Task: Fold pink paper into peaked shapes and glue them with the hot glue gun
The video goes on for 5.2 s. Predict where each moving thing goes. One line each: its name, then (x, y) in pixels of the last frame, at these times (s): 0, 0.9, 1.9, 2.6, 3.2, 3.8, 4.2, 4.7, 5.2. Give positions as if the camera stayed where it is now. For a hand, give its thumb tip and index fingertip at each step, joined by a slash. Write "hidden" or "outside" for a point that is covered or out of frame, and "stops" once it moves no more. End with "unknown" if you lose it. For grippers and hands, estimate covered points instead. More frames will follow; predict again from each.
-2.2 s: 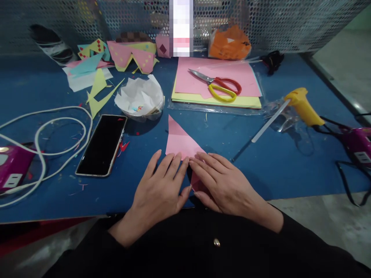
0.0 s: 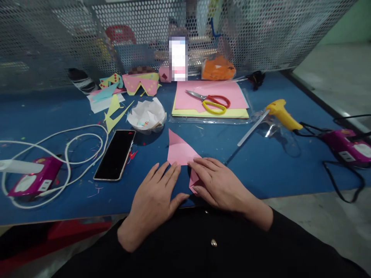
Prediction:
folded pink paper: (193, 160) (203, 151) (202, 147) (192, 148) stops
yellow hot glue gun: (281, 113) (280, 109) (333, 92) (219, 157) (219, 160) (218, 158) (219, 159) (218, 159) (222, 157)
left hand: (187, 190)/(182, 168) (185, 145)/(186, 148) (186, 150)/(198, 148) (188, 138)/(193, 141) (188, 137)/(192, 142) (188, 136)/(192, 142) (188, 136)/(192, 143) (188, 136)/(192, 140) (186, 136)/(189, 138)
right hand: (193, 188)/(189, 165) (290, 119)/(295, 114) (309, 104)/(298, 106) (206, 161)/(204, 158) (207, 160)/(210, 162) stops

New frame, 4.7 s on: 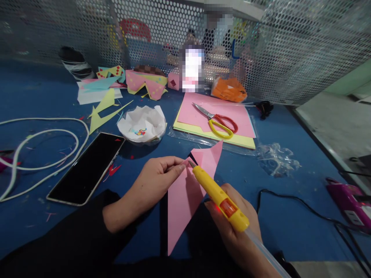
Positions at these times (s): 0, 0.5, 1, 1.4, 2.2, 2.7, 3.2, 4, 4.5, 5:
yellow hot glue gun: (221, 199) (226, 199) (230, 184) (212, 180) (239, 183) (238, 187) (238, 186) (229, 167) (219, 169) (231, 169)
left hand: (190, 165)/(194, 168) (187, 164)/(190, 164) (180, 174)/(189, 169) (176, 179)/(186, 170) (184, 215)/(187, 189) (187, 223)/(185, 185) (196, 224)/(184, 193) (190, 165)/(184, 170) (190, 168)/(185, 174) (191, 170)/(187, 173)
right hand: (208, 200)/(213, 205) (210, 201)/(215, 204) (217, 191)/(215, 198) (204, 183)/(194, 188) (232, 185)/(216, 181) (231, 192)/(215, 190) (230, 191)/(214, 190) (221, 169)/(214, 180) (216, 172)/(213, 190) (227, 170)/(216, 184)

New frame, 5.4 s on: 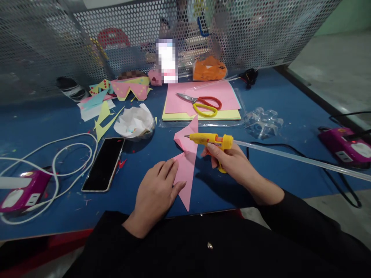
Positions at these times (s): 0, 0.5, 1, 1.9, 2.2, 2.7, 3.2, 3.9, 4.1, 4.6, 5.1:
yellow hot glue gun: (212, 141) (211, 144) (211, 145) (211, 144) (211, 146) (216, 143) (222, 144) (213, 151) stops
left hand: (185, 180)/(179, 163) (187, 182)/(179, 163) (186, 187)/(180, 165) (199, 186)/(181, 164) (193, 190)/(183, 166) (188, 147)/(176, 152) (185, 144)/(184, 146) (186, 148)/(189, 152) stops
right hand: (206, 143)/(203, 156) (204, 146)/(203, 156) (205, 147)/(203, 157) (204, 146)/(203, 156) (203, 147)/(201, 154) (208, 143)/(205, 154) (211, 148)/(209, 156) (207, 158)/(200, 151) (205, 161)/(203, 160) stops

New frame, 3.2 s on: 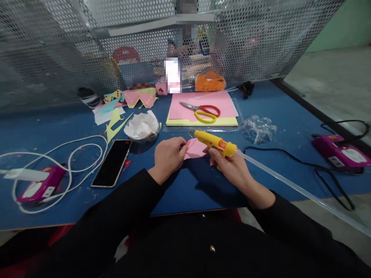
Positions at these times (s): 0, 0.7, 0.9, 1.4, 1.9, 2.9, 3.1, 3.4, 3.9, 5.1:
folded pink paper: (191, 151) (192, 161) (192, 161) (193, 161) (192, 161) (192, 161) (192, 161) (192, 161) (191, 160) (192, 158)
yellow hot glue gun: (216, 144) (212, 154) (212, 156) (212, 157) (211, 156) (211, 156) (211, 156) (210, 157) (220, 150) (264, 118)
left hand: (186, 146)/(185, 148) (187, 150)/(189, 154) (186, 150)/(189, 155) (187, 150)/(190, 154) (187, 149)/(190, 154) (187, 149)/(190, 154) (187, 149)/(190, 154) (187, 150)/(190, 154) (186, 150)/(188, 155) (194, 152)/(196, 153)
right hand: (208, 148)/(207, 157) (205, 158)/(199, 152) (203, 160)/(202, 161) (202, 160)/(202, 158) (202, 160)/(200, 158) (201, 159)/(202, 159) (202, 159)/(203, 160) (202, 160)/(201, 159) (211, 153)/(211, 164) (266, 125)/(275, 118)

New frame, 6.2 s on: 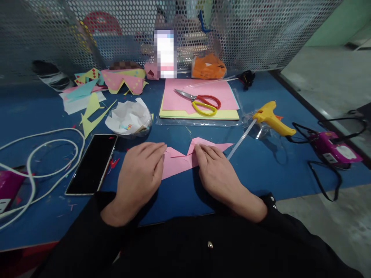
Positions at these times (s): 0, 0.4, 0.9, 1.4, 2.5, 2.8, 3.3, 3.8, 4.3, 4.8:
left hand: (165, 156)/(170, 146) (179, 174)/(178, 157) (190, 174)/(186, 152) (194, 175)/(192, 151) (192, 174)/(191, 152) (192, 174)/(191, 152) (191, 174)/(190, 153) (191, 174)/(192, 152) (178, 171)/(175, 155) (181, 174)/(175, 156)
right hand: (202, 162)/(195, 146) (203, 163)/(196, 146) (203, 162)/(196, 147) (210, 158)/(203, 138) (202, 166)/(197, 150) (199, 166)/(195, 151) (197, 169)/(190, 148) (196, 168)/(194, 151) (196, 170)/(195, 150) (198, 168)/(197, 150)

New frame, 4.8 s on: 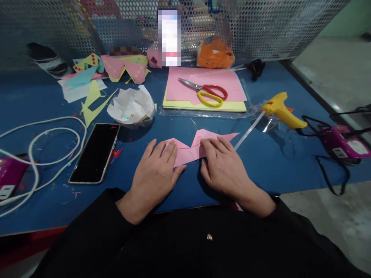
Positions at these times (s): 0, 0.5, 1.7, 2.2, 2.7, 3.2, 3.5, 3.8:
folded pink paper: (191, 153) (191, 153) (190, 153) (190, 153) (190, 153) (192, 152) (186, 149) (183, 147)
left hand: (185, 165)/(179, 147) (186, 165)/(179, 146) (191, 171)/(183, 147) (190, 170)/(179, 147) (185, 166)/(179, 147) (193, 163)/(196, 151) (185, 160)/(189, 150) (181, 162)/(183, 151)
right hand: (202, 160)/(202, 141) (200, 161)/(200, 142) (205, 158)/(201, 138) (199, 160)/(200, 140) (202, 159)/(200, 141) (203, 159)/(203, 142) (205, 156)/(199, 148) (194, 154)/(190, 150)

